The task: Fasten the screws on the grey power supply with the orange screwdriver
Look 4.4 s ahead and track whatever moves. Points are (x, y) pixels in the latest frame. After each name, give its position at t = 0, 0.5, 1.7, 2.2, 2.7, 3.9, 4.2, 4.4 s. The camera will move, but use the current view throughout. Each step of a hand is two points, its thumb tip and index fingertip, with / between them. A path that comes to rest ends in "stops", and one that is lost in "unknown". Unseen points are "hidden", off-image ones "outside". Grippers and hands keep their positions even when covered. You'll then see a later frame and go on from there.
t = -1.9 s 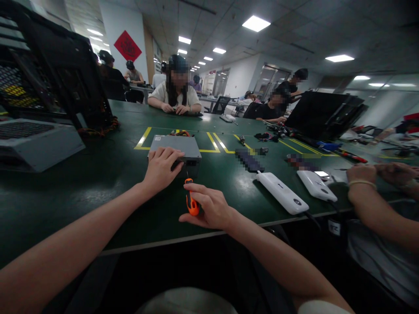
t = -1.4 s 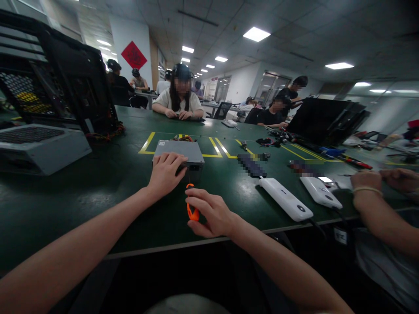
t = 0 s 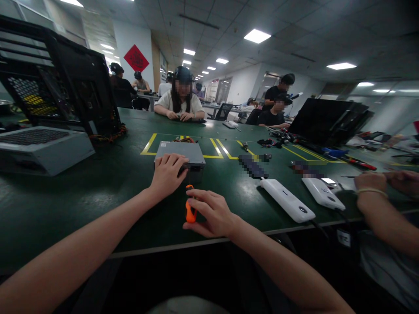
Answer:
orange and black screwdriver: (191, 204) (193, 203) (198, 196) (202, 194) (203, 195) (200, 196) (199, 196) (203, 193)
right hand: (186, 228)/(188, 206) (188, 218)/(190, 207) (198, 205)/(192, 196) (194, 205)/(195, 197) (201, 202)/(197, 194) (199, 204)/(194, 195) (199, 205)/(193, 195) (194, 204)/(194, 195)

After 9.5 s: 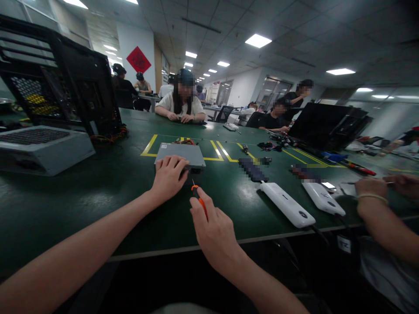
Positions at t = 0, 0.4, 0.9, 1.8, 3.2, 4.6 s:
orange and black screwdriver: (199, 198) (199, 192) (199, 197) (200, 196) (228, 205) (224, 210)
left hand: (186, 171)/(190, 164) (187, 171)/(189, 164) (186, 171)/(189, 164) (186, 171)/(189, 165) (195, 191)/(197, 188) (192, 190)/(189, 192)
right hand: (197, 209)/(193, 198) (197, 209)/(193, 198) (195, 210)/(192, 199) (200, 206)/(197, 197) (229, 216)/(229, 206) (226, 221)/(224, 211)

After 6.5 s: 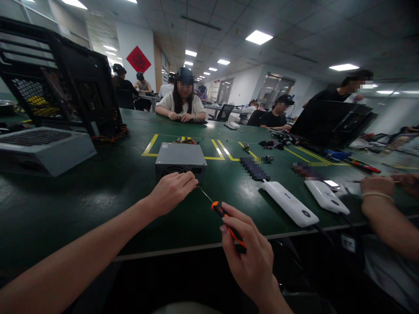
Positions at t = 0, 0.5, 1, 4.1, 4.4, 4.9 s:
orange and black screwdriver: (224, 219) (217, 217) (206, 209) (200, 213) (203, 206) (214, 208)
left hand: (195, 187)/(196, 185) (191, 191)/(194, 191) (186, 188)/(192, 188) (137, 144)/(148, 138) (189, 185)/(192, 185) (187, 187)/(190, 189)
right hand: (227, 232)/(221, 221) (221, 227)/(212, 219) (211, 221)/(202, 215) (198, 228)/(197, 204) (201, 220)/(196, 218) (217, 220)/(211, 211)

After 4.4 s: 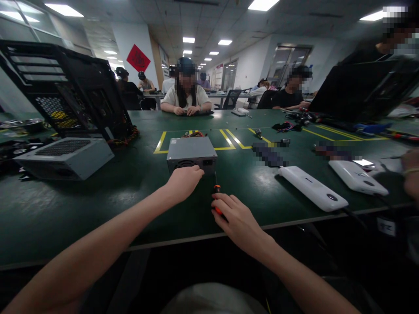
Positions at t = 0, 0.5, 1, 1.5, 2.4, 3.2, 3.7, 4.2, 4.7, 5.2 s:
orange and black screwdriver: (217, 197) (228, 198) (237, 202) (237, 208) (236, 207) (225, 211) (230, 193) (229, 190) (230, 183) (232, 184)
small screw: hidden hidden (209, 185) (207, 183) (204, 184) (201, 178) (214, 166) (215, 165) hidden hidden
left hand: (201, 178)/(204, 177) (199, 180)/(202, 181) (206, 182)/(206, 181) (207, 179)/(205, 178) (204, 184)/(202, 183) (202, 174)/(201, 175) (210, 184)/(212, 178) (211, 186)/(214, 181) (202, 170)/(210, 161) (201, 171)/(207, 158)
right hand: (216, 211)/(211, 209) (232, 210)/(225, 202) (248, 216)/(248, 209) (249, 229)/(252, 226) (248, 226)/(247, 218) (230, 225)/(219, 212) (233, 204)/(226, 196) (231, 200)/(225, 191) (233, 198)/(228, 188) (233, 194)/(228, 184)

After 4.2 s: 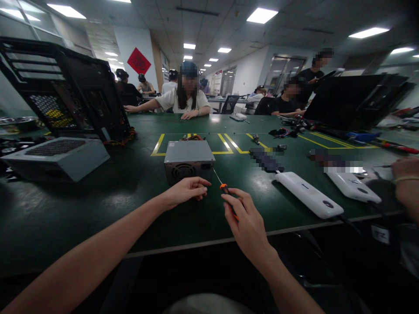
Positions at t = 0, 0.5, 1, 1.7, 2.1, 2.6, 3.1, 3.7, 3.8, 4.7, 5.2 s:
orange and black screwdriver: (227, 194) (228, 188) (230, 189) (231, 189) (230, 188) (229, 188) (225, 187) (222, 183) (227, 182) (231, 182) (229, 191)
left hand: (209, 190)/(212, 186) (200, 174)/(208, 164) (199, 175)/(205, 161) (200, 177)/(206, 168) (200, 179)/(209, 169) (199, 179)/(208, 169) (199, 179)/(208, 168) (198, 178)/(207, 166) (197, 176)/(207, 164) (199, 173)/(206, 160) (198, 175)/(206, 164)
right hand: (229, 205)/(222, 196) (230, 203)/(225, 193) (231, 199)/(226, 189) (231, 198)/(231, 190) (230, 198)/(229, 189) (231, 199)/(229, 188) (229, 203)/(220, 191) (224, 201)/(216, 191) (231, 196)/(223, 189) (237, 193)/(228, 188) (230, 200)/(225, 187)

